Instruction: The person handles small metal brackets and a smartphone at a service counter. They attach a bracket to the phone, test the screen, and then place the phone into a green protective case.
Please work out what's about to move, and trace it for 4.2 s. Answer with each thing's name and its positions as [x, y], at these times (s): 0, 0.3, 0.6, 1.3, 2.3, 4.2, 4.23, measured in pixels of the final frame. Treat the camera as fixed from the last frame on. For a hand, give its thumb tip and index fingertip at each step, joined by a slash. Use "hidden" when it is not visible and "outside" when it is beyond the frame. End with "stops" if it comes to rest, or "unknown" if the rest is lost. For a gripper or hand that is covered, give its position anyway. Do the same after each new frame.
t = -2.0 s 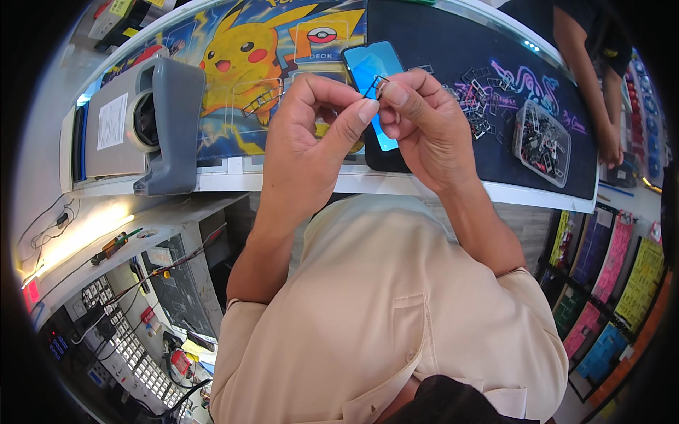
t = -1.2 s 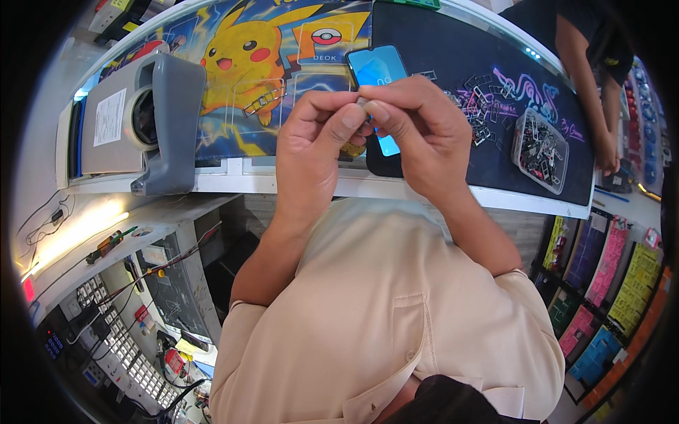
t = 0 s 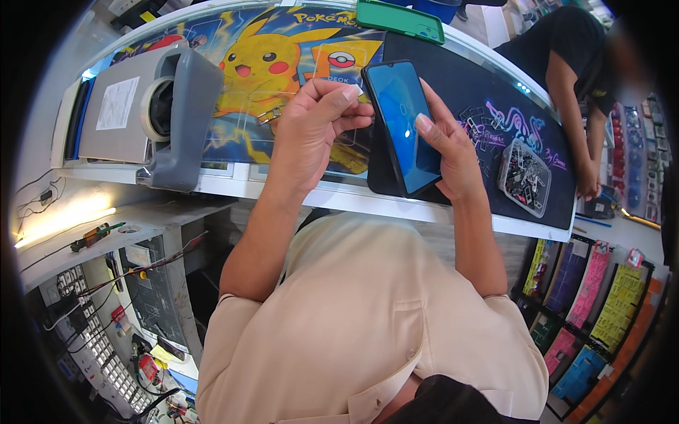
black smartphone: [405, 126] [415, 136] [421, 139] [421, 142] [423, 138] [402, 61] [402, 61]
small SIM tray bracket: [360, 96] [378, 103] [385, 104] hidden hidden hidden hidden
left hand: [347, 88]/[346, 90] [370, 96]/[367, 100] [381, 100]/[375, 103] [378, 88]/[382, 94] [384, 88]/[389, 89] outside/[434, 23] outside/[434, 21]
right hand: [416, 117]/[409, 85] [426, 130]/[428, 88] [432, 137]/[445, 90] [429, 141]/[447, 93] [434, 135]/[451, 91] [448, 70]/[387, 70] [447, 69]/[387, 66]

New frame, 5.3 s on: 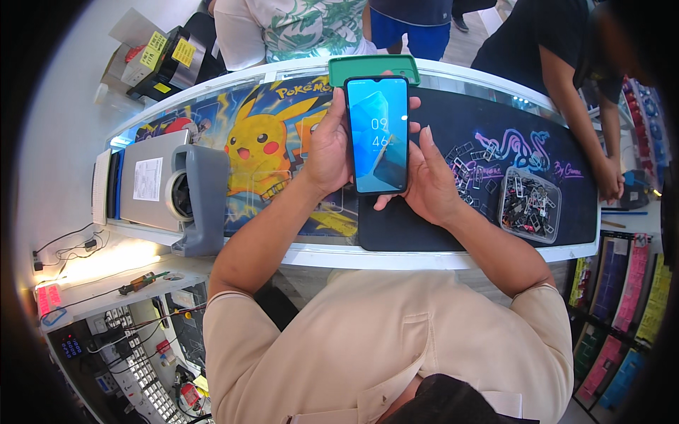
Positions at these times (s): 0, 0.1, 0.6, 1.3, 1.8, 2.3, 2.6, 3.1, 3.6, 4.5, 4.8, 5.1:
left hand: [331, 82]/[390, 76] [332, 82]/[390, 76] [330, 83]/[390, 75] [330, 83]/[390, 76] [330, 83]/[391, 76] [330, 83]/[391, 77] [330, 83]/[392, 77] [330, 84]/[391, 77] [329, 83]/[390, 77] [334, 88]/[401, 96] stops
right hand: [432, 124]/[372, 135] [432, 124]/[372, 135] [423, 126]/[380, 126] [429, 124]/[374, 131] [431, 123]/[374, 134] [430, 126]/[377, 132] [428, 125]/[377, 131] [420, 127]/[378, 128] [392, 171]/[372, 138] [419, 127]/[372, 126] [405, 136]/[368, 140] [404, 140]/[367, 140]

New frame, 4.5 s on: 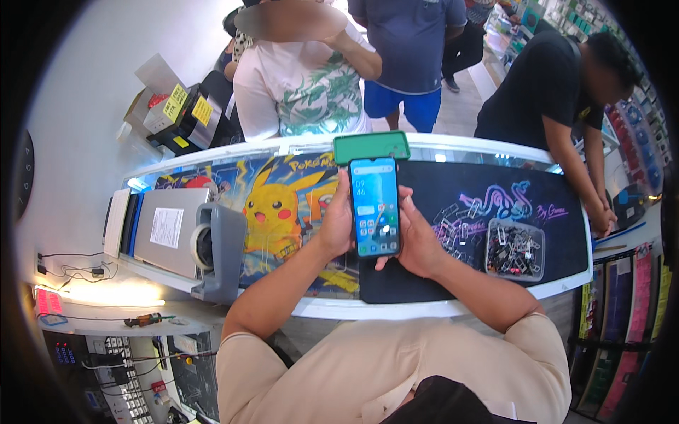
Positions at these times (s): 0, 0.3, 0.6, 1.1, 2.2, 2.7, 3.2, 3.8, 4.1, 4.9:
black smartphone: [375, 208] [375, 207] [375, 207] [381, 208] [398, 196] [406, 190] [473, 168] [462, 174] [463, 170] [457, 173]
left hand: [338, 166]/[393, 169] [339, 165]/[394, 168] [334, 164]/[393, 168] [339, 165]/[384, 163] [367, 185]/[377, 151] [349, 171]/[367, 161] [377, 195]/[383, 183] [481, 146]/[465, 107] [420, 210]/[416, 140] [445, 140]/[432, 99]
right hand: [408, 196]/[370, 197] [397, 204]/[367, 209] [396, 208]/[366, 208] [421, 189]/[365, 199] [435, 187]/[378, 192] [442, 196]/[388, 185] [486, 196]/[452, 150] [482, 199]/[434, 168] [491, 192]/[445, 156] [490, 191]/[440, 157]

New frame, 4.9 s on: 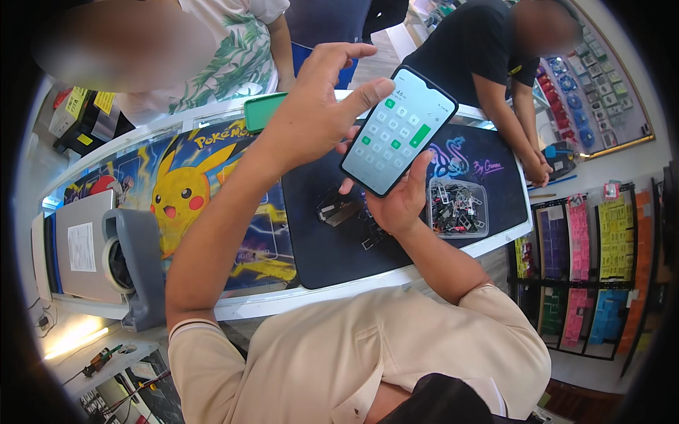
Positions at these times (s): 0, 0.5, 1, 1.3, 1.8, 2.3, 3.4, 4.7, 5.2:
black smartphone: [398, 131] [417, 125] [421, 128] [425, 130] [422, 129] [382, 131] [321, 166] [319, 168] [335, 169]
left hand: [389, 94]/[370, 49] [382, 136]/[371, 77] [395, 104]/[414, 104] [388, 98]/[411, 105] [392, 104]/[405, 106] [365, 94]/[361, 88] [259, 131]/[287, 125] [257, 132]/[287, 125] [293, 136]/[307, 126]
right hand: [438, 152]/[375, 114] [439, 155]/[392, 115] [419, 163]/[406, 125] [424, 168]/[408, 118] [423, 167]/[404, 117] [425, 136]/[360, 115] [356, 152]/[304, 158] [347, 161]/[300, 165] [341, 202]/[311, 188]

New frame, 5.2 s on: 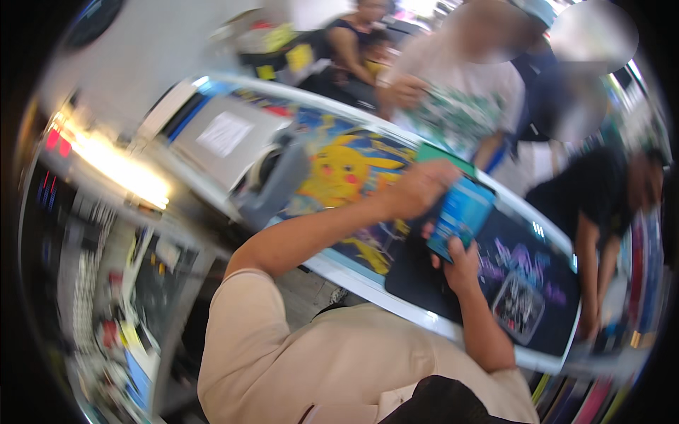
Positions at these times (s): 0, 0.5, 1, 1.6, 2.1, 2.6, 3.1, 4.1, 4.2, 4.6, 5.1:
black smartphone: [460, 217] [349, 380] outside hidden hidden outside outside outside outside outside outside
left hand: [453, 176]/[460, 177] [303, 423]/[317, 391] outside unknown
right hand: [454, 238]/[435, 223] [377, 398]/[338, 368] outside unknown

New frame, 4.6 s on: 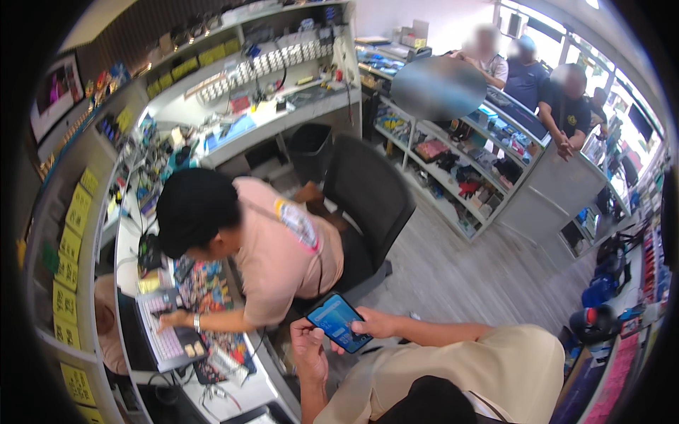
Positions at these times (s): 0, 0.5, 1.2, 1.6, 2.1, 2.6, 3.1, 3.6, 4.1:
black smartphone: [339, 323] [439, 206] [402, 122] [387, 107] [384, 80] [429, 56] [436, 61] [436, 68] [437, 69]
ejector pin with pink ribbon: hidden hidden [420, 106] [419, 114] [416, 79] [444, 68] [447, 70] [443, 62] [441, 61]
left hand: [317, 330]/[312, 322] [419, 182]/[437, 186] [382, 113]/[398, 116] [369, 101]/[381, 104] [377, 70]/[391, 80] [426, 50]/[441, 63] [437, 56]/[446, 68] [440, 65]/[442, 69] [440, 67]/[441, 68]
right hand: [353, 327]/[334, 339] [451, 184]/[424, 204] [415, 113]/[420, 119] [410, 122]/[412, 123] [410, 77]/[407, 86] [438, 65]/[440, 73] [449, 66]/[443, 72] [442, 60]/[443, 67] [441, 60]/[443, 66]

